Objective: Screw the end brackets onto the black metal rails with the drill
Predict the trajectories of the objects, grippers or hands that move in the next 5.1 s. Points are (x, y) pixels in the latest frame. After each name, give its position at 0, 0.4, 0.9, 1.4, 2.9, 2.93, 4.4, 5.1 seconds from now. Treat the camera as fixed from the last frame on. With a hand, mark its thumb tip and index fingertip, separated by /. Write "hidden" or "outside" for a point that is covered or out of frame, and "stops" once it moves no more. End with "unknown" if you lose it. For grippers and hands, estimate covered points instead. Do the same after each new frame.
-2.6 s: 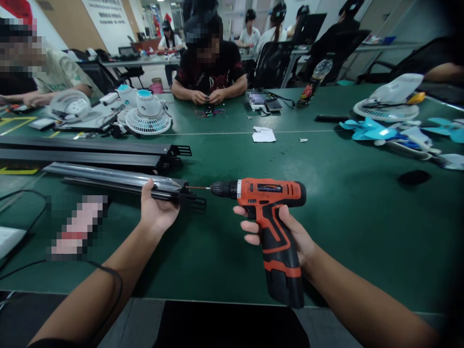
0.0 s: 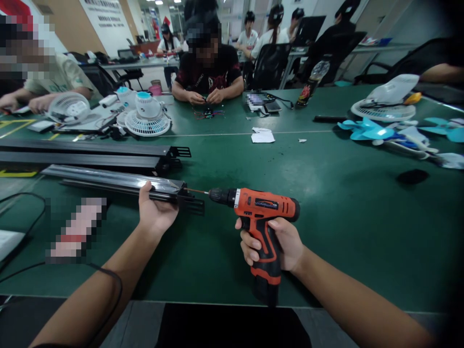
left hand: (151, 182)/(163, 176) (150, 181)/(163, 177) (153, 181)/(165, 178) (152, 181)/(165, 177) (140, 179)/(164, 172) stops
right hand: (270, 222)/(243, 225) (264, 236)/(243, 227) (257, 234)/(242, 225) (267, 225)/(244, 223) (261, 222)/(245, 224) stops

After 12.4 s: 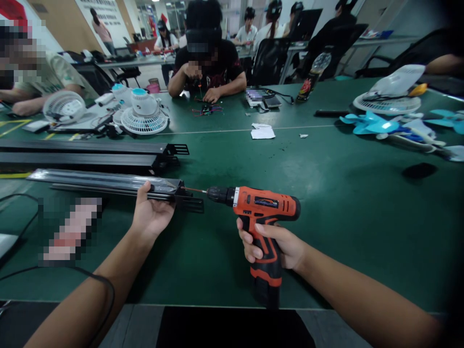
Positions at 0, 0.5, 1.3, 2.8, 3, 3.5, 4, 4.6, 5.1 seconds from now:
right hand: (255, 227)/(240, 227) (256, 221)/(244, 224) (253, 221)/(245, 223) (253, 221)/(243, 226) (253, 221)/(243, 226) (254, 221)/(243, 227) (253, 221)/(241, 225) (253, 219)/(238, 217) (251, 220)/(243, 234)

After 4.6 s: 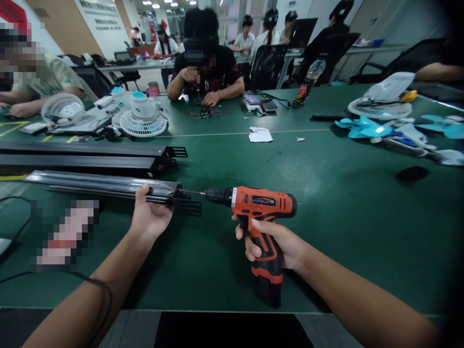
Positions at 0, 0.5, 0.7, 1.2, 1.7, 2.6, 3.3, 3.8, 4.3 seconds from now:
right hand: (252, 221)/(236, 220) (249, 223)/(241, 237) (249, 221)/(233, 220) (252, 233)/(235, 227) (256, 229)/(237, 226) (269, 208)/(242, 224) (264, 210)/(242, 227) stops

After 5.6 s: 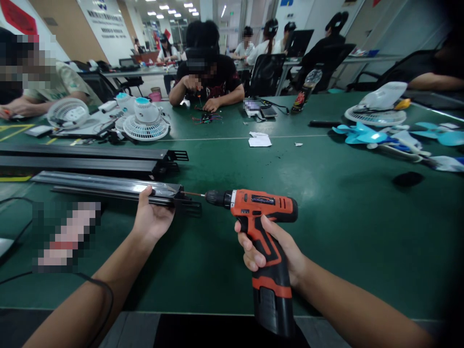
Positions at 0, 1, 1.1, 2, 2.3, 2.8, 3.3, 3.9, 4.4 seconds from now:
right hand: (262, 215)/(240, 230) (254, 212)/(238, 223) (251, 211)/(238, 225) (247, 207)/(243, 230) (247, 207)/(244, 229) (250, 213)/(242, 224) (263, 227)/(234, 224) (265, 216)/(233, 222) (259, 221)/(234, 225)

